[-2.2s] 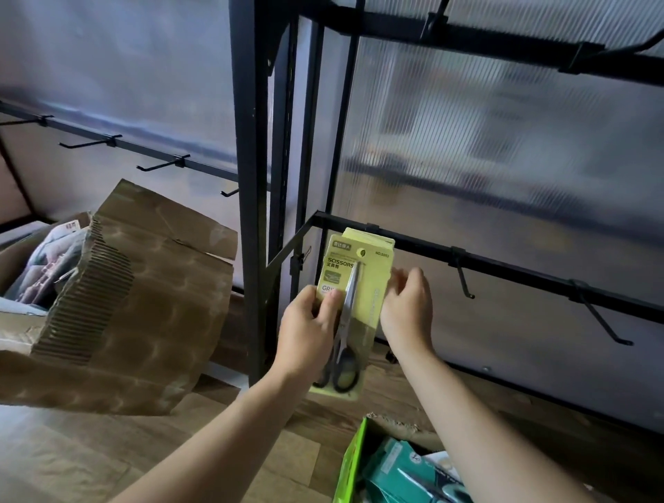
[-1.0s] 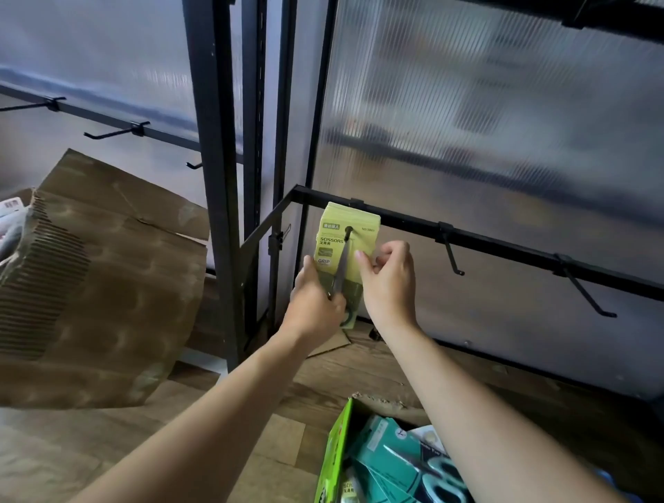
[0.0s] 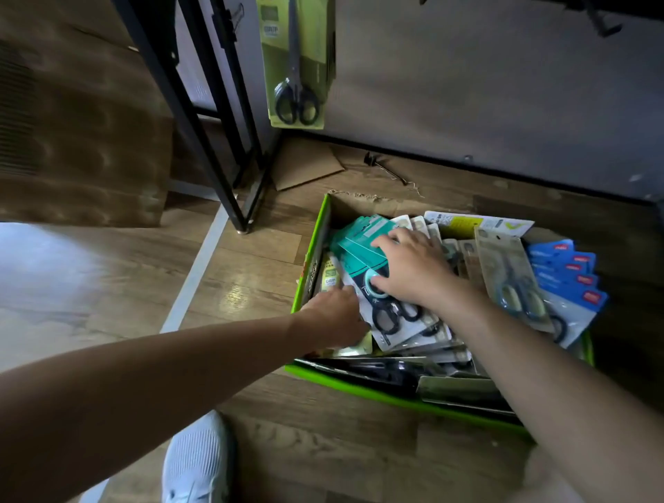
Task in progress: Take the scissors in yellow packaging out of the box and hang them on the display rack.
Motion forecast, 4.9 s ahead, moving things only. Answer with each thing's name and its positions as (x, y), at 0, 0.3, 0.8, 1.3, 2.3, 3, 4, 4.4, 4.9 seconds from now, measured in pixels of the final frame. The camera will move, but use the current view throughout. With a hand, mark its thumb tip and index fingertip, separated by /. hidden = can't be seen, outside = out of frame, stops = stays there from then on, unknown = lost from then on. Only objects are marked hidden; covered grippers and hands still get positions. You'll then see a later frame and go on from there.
scissors in yellow packaging: hidden hidden hidden hidden (338, 266) (374, 200) (397, 215) (344, 153) (296, 71)
scissors in yellow packaging: hidden hidden hidden hidden (343, 194) (351, 145) (350, 189) (303, 126) (218, 86)
scissors in green packaging: (386, 249) (406, 245) (426, 243) (443, 248) (460, 247) (457, 238) stops
bunch of green scissors packs: (363, 257) (379, 254) (371, 239) (383, 245) (396, 251) (388, 251) stops
left hand: (368, 322)/(349, 301) (383, 357)/(346, 279) (358, 302)/(342, 245) (354, 335)/(361, 256) (340, 207)/(357, 196) (362, 151)/(346, 144) (361, 166)/(353, 178) (320, 99)/(328, 109) (176, 10)/(195, 40)
right hand: (368, 275)/(374, 239) (399, 269)/(393, 236) (408, 269)/(370, 232) (384, 310)/(378, 252) (396, 247)/(397, 251) (406, 185)/(383, 229) (405, 220)/(398, 203) (369, 116)/(370, 119) (317, 18)/(320, 29)

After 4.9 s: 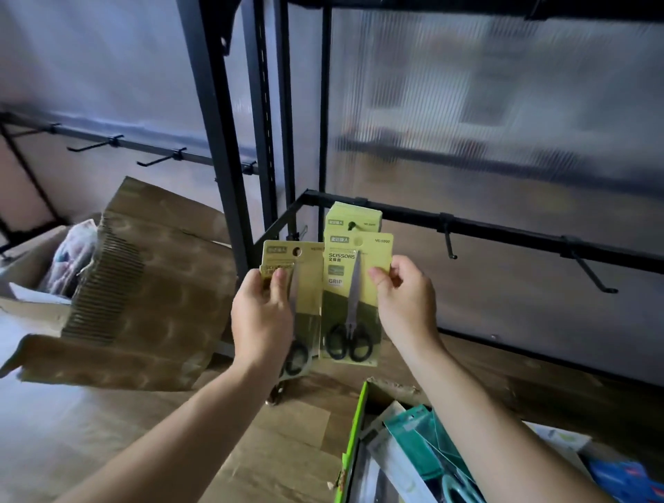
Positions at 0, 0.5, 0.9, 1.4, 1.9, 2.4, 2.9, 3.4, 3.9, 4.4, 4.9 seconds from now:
scissors in yellow packaging: (355, 298) (351, 281) hidden hidden hidden hidden hidden hidden hidden hidden hidden
scissors in yellow packaging: (293, 307) (302, 301) (340, 290) (352, 280) (349, 285) (352, 264) (338, 265) stops
left hand: (277, 265)/(287, 284) (283, 253)/(287, 271) (322, 239)/(320, 259) (331, 241)/(320, 240) (330, 243)/(323, 241) (343, 255)/(323, 228) (373, 373)/(362, 341) outside outside outside outside
right hand: (374, 265)/(375, 272) (362, 249)/(369, 256) (381, 245)/(379, 247) (357, 251)/(372, 241) (357, 254)/(368, 244) (358, 245)/(381, 236) (416, 386)/(434, 360) outside outside outside outside

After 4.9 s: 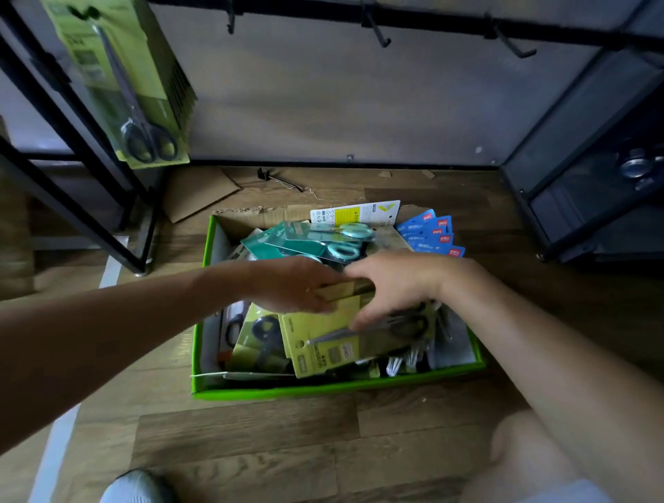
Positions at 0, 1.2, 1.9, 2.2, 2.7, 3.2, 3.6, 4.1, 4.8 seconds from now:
scissors in yellow packaging: (358, 334) (317, 212) (309, 193) (290, 187) (236, 173) (249, 114) (247, 99) (250, 74) (222, 20)
scissors in yellow packaging: hidden (286, 239) (285, 211) (261, 173) (195, 156) (175, 151) (175, 141) (198, 136) (236, 139)
scissors in yellow packaging: hidden (309, 293) (312, 273) (290, 259) (237, 261) (198, 243) (199, 232) (215, 227) (202, 176)
scissors in yellow packaging: hidden (229, 172) (256, 211) (241, 190) (181, 166) (119, 129) (114, 114) (147, 112) hidden
left hand: (334, 309)/(339, 299) (196, 156)/(202, 145) (261, 255)/(273, 233) (259, 222)/(274, 202) (201, 169)/(213, 181) (153, 145)/(161, 164) (152, 135)/(164, 149) (176, 131)/(187, 135) (182, 125)/(204, 133)
right hand: (345, 325)/(343, 299) (323, 200)/(334, 197) (319, 192)/(307, 188) (299, 185)/(288, 180) (250, 163)/(250, 158) (265, 100)/(265, 82) (264, 96)/(261, 90) (269, 83)/(278, 83) (243, 115)/(252, 97)

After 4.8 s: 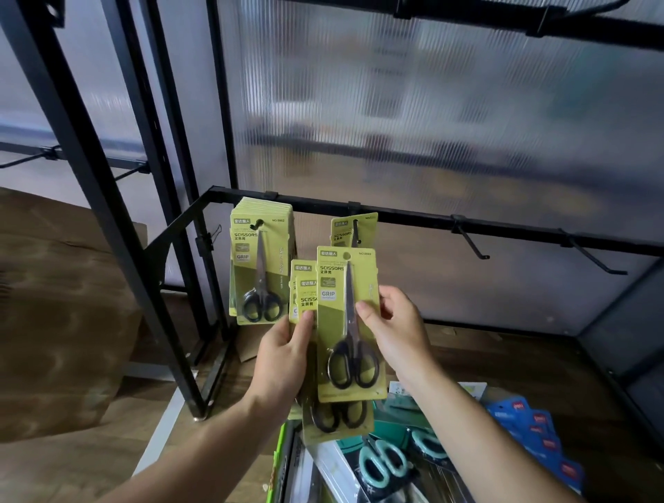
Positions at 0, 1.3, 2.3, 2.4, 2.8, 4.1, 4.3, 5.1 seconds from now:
scissors in yellow packaging: (350, 324) (356, 268) (353, 225) (353, 225) (353, 225) hidden hidden hidden
scissors in yellow packaging: (316, 358) (317, 340) (355, 317) (359, 312) (357, 286) hidden hidden hidden
scissors in yellow packaging: hidden (286, 294) (312, 310) (309, 309) (310, 314) (355, 280) (356, 269) (347, 252)
left hand: (310, 312)/(324, 317) (295, 299)/(290, 326) (306, 289)/(312, 313) (297, 289)/(300, 316) (293, 290)/(297, 314) (335, 291)/(325, 265) (341, 292)/(337, 261) (368, 464)/(360, 459)
right hand: (358, 303)/(365, 286) (364, 263)/(374, 261) (373, 269)/(374, 258) (376, 261)/(377, 251) (373, 249)/(378, 244) (362, 253)/(377, 246) (362, 246)/(379, 240) (381, 432)/(384, 406)

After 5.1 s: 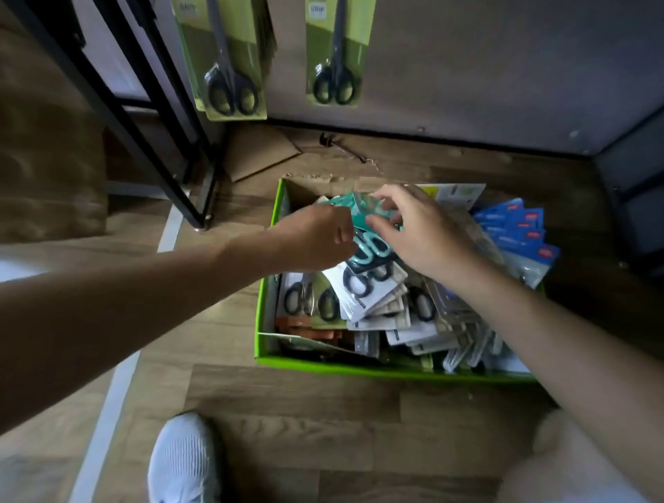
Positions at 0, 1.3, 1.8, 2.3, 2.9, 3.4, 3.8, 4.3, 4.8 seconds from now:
scissors in yellow packaging: hidden (384, 241) (377, 252) (376, 247) (339, 254) (336, 214) (332, 121) (362, 62) (352, 41)
scissors in yellow packaging: (327, 299) (327, 299) (334, 312) (298, 277) (294, 262) (290, 227) (275, 134) (264, 53) (285, 45)
left hand: (353, 244)/(346, 242) (309, 242)/(307, 238) (333, 299)/(329, 301) (289, 241)/(285, 248) (288, 238)/(279, 230) (302, 197)/(297, 198) (300, 135)/(298, 117) (258, 35)/(262, 67) (271, 36)/(264, 67)
right hand: (367, 216)/(374, 196) (373, 236)/(391, 226) (367, 246)/(385, 236) (366, 236)/(374, 238) (321, 239)/(327, 245) (328, 193)/(330, 210) (340, 85)/(358, 72) (384, 26)/(401, 10) (366, 17)/(383, 17)

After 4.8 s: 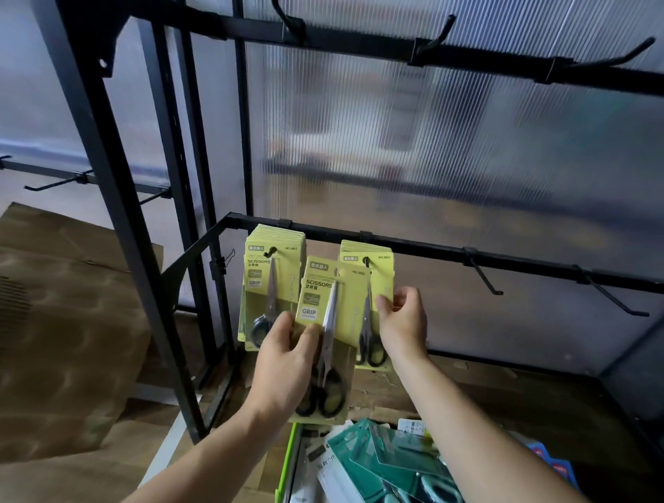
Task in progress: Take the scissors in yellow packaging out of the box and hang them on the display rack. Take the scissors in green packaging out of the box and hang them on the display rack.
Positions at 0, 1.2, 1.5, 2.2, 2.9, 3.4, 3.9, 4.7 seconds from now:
scissors in yellow packaging: (328, 340) (360, 306) (360, 296) (363, 302) stops
scissors in green packaging: (413, 450) (413, 450) (413, 450) (405, 455) (419, 458) (426, 432) (467, 384) (474, 311)
bunch of green scissors packs: (368, 467) (368, 467) (368, 467) outside (411, 502) (411, 454) (448, 394) (462, 358)
left hand: (315, 322)/(306, 339) (354, 321)/(350, 304) (347, 329)/(327, 304) (369, 463)/(354, 452) (388, 439)/(384, 421) (405, 408)/(408, 401) (427, 364)/(436, 356) (429, 335)/(431, 326)
right hand: (380, 293)/(392, 294) (381, 291)/(389, 284) (383, 300)/(401, 292) (422, 499)/(424, 456) (424, 474)/(432, 465) (420, 422)/(427, 417) (481, 362)/(487, 352) (490, 294)/(492, 290)

